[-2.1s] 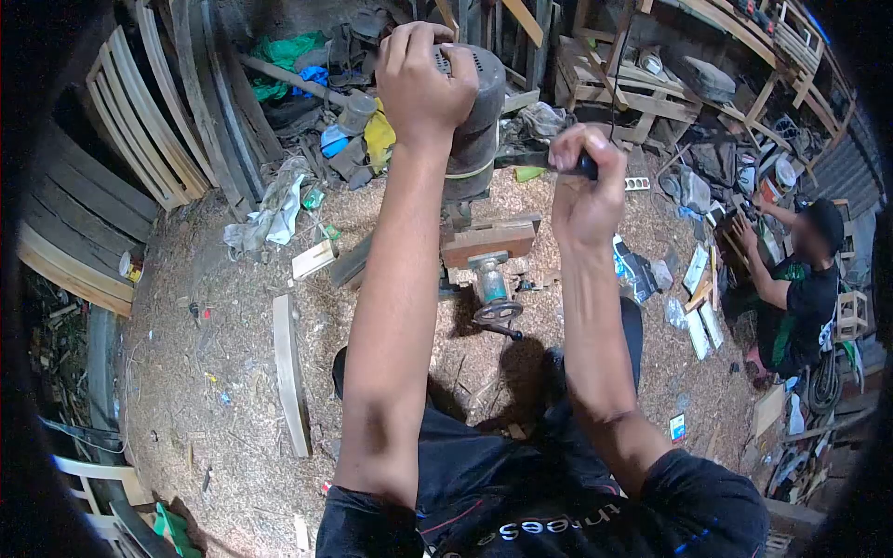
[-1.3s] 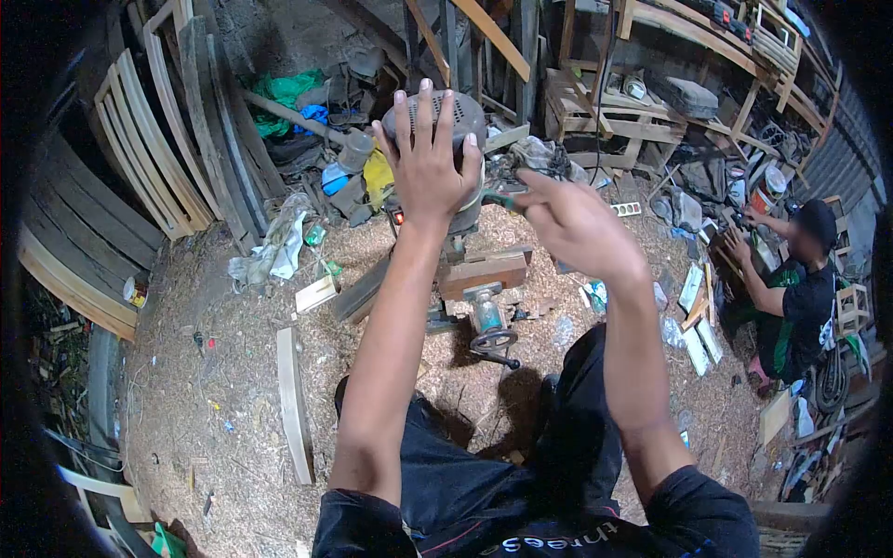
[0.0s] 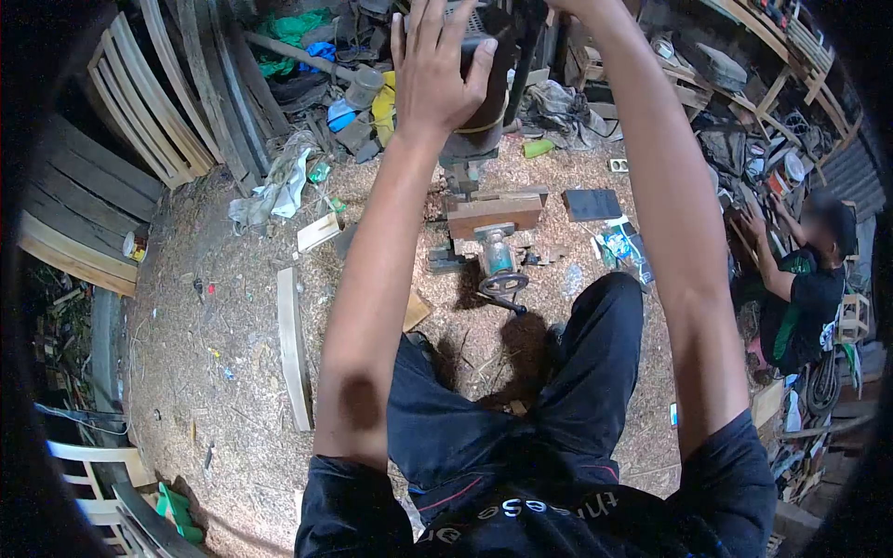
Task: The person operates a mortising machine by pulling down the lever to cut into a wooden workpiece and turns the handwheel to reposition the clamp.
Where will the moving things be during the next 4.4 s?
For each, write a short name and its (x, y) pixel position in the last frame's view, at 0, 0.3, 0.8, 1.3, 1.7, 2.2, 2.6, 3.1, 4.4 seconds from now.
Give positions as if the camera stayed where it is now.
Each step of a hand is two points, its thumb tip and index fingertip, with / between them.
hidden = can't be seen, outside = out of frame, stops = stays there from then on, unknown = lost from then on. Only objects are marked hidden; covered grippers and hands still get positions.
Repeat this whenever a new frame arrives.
green feed lever with black grip: (527, 49) (522, 68) (513, 97) stops
round metal clamp handwheel: (502, 283) (502, 283) (502, 283) (502, 283) (506, 278) (498, 281) (488, 286) (472, 289) (472, 289)
black crank handle with ball knob: (508, 304) (508, 304) (508, 304) (511, 307) (505, 307) (510, 304) (508, 301) (489, 307) (482, 300)

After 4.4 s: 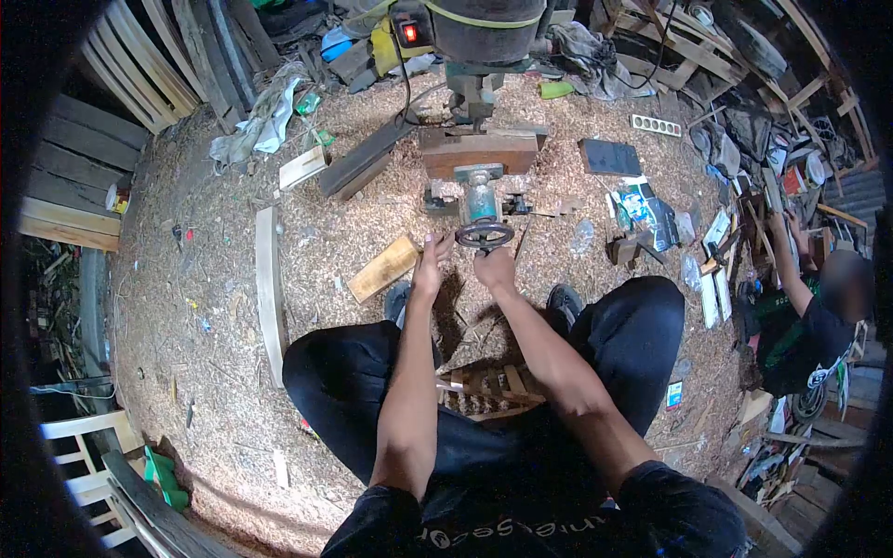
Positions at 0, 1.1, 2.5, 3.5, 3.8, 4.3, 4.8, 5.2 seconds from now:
green feed lever with black grip: (546, 17) (546, 17) (546, 17) outside outside outside outside (610, 24)
black crank handle with ball knob: (484, 251) (437, 257) (449, 260) stops
left hand: (426, 233)/(442, 232) (431, 267)/(426, 253) (448, 179)/(429, 157) outside outside outside outside outside
right hand: (475, 252)/(482, 259) (503, 248)/(504, 245) (533, 168)/(548, 147) unknown

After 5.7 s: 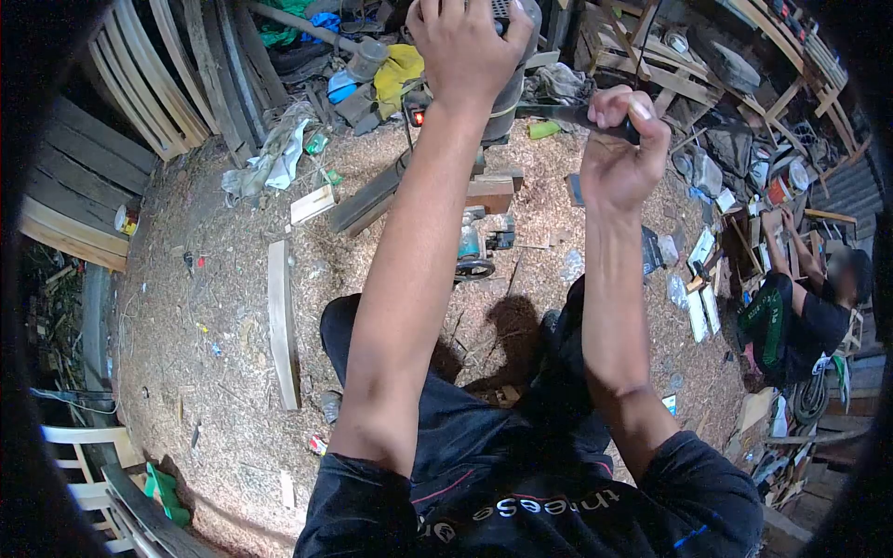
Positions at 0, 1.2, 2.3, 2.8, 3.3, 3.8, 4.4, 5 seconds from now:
green feed lever with black grip: (569, 114) (556, 163) (549, 46) (540, 15) outside (525, 74) stops
left hand: (516, 5)/outside (516, 10)/outside outside unknown
right hand: (640, 113)/(615, 116) (596, 235)/(590, 235) outside unknown

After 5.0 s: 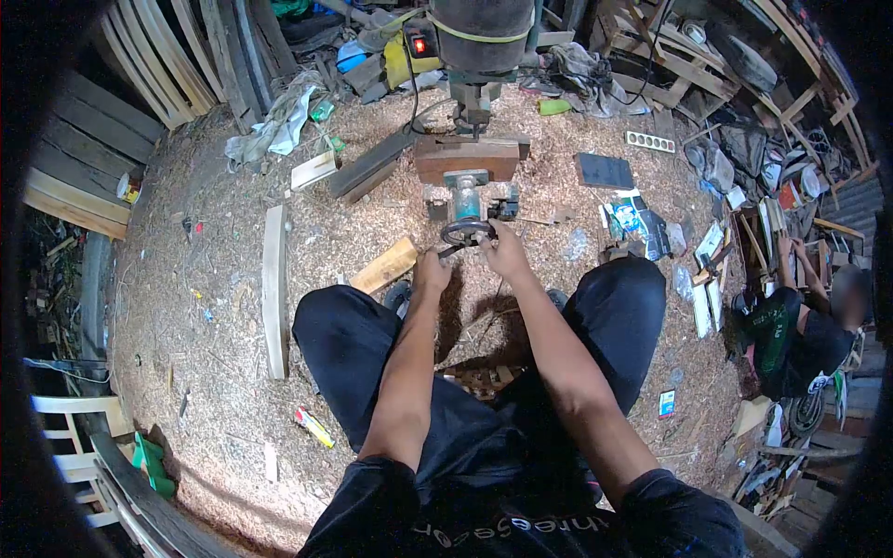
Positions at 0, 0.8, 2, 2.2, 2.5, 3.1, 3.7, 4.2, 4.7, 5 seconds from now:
green feed lever with black grip: (536, 25) (536, 25) (536, 25) (536, 25) outside outside (562, 4) (581, 22) (583, 40) (570, 44)
left hand: (444, 265)/(437, 253) (427, 270)/(419, 260) outside outside outside outside outside outside outside outside
right hand: (483, 238)/(490, 218) (488, 237)/(487, 221) outside outside unknown

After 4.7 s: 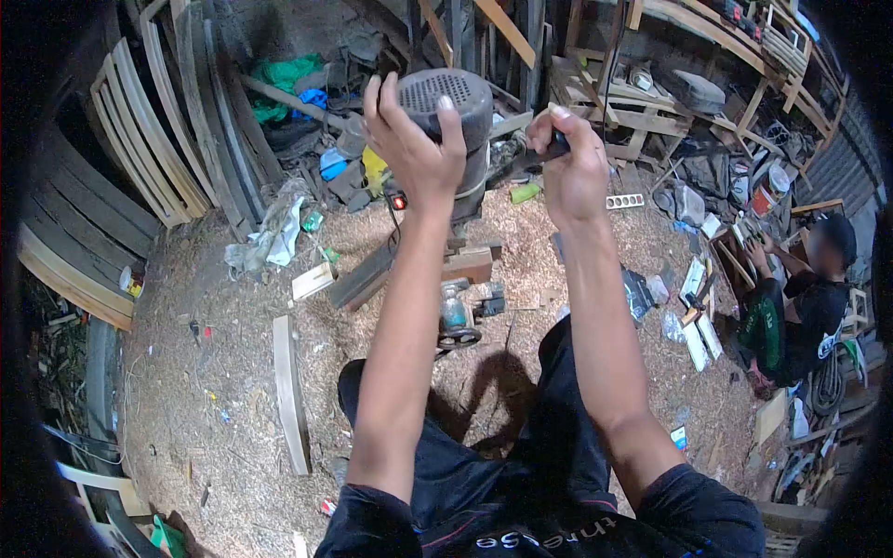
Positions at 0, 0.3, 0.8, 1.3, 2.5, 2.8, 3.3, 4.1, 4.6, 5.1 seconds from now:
green feed lever with black grip: (533, 158) (520, 161) (523, 193) (521, 244) (518, 262) (518, 223) (503, 139) (497, 132) (498, 125) hidden
round metal clamp handwheel: (459, 338) (459, 338) (459, 338) (459, 338) (464, 350) (459, 356) (456, 353) (454, 347) stops
left hand: (451, 100)/(390, 77) (460, 110)/(390, 86) (461, 116)/(397, 88) (466, 130)/(405, 105) (451, 341)/(440, 317) (447, 356)/(436, 334) (424, 347)/(415, 331) (422, 347)/(413, 334) (443, 393)/(429, 365) (446, 401)/(428, 371)
right hand: (559, 111)/(539, 135) (560, 117)/(543, 144) (569, 192)/(554, 215) (554, 320)/(548, 327) (527, 321)/(535, 297) (536, 249)/(536, 251) (497, 29)/(526, 38) (493, 62)/(518, 47) (485, 342)/(490, 331) (472, 354)/(475, 333)

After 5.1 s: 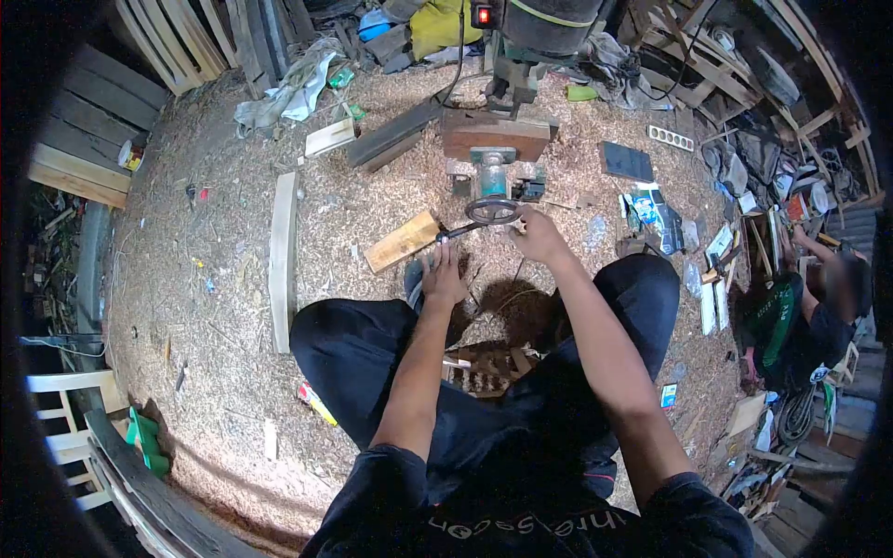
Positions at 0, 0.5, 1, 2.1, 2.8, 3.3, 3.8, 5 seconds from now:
green feed lever with black grip: hidden hidden hidden outside (617, 12) (639, 26) (639, 25) (609, 100)
black crank handle with ball knob: (458, 232) (454, 233) (461, 229) (498, 226) stops
left hand: (462, 284)/(449, 245) (463, 284)/(446, 246) (445, 229)/(437, 221) outside outside outside outside outside
right hand: (511, 231)/(518, 209) (509, 221)/(519, 207) (523, 197)/(529, 188) unknown

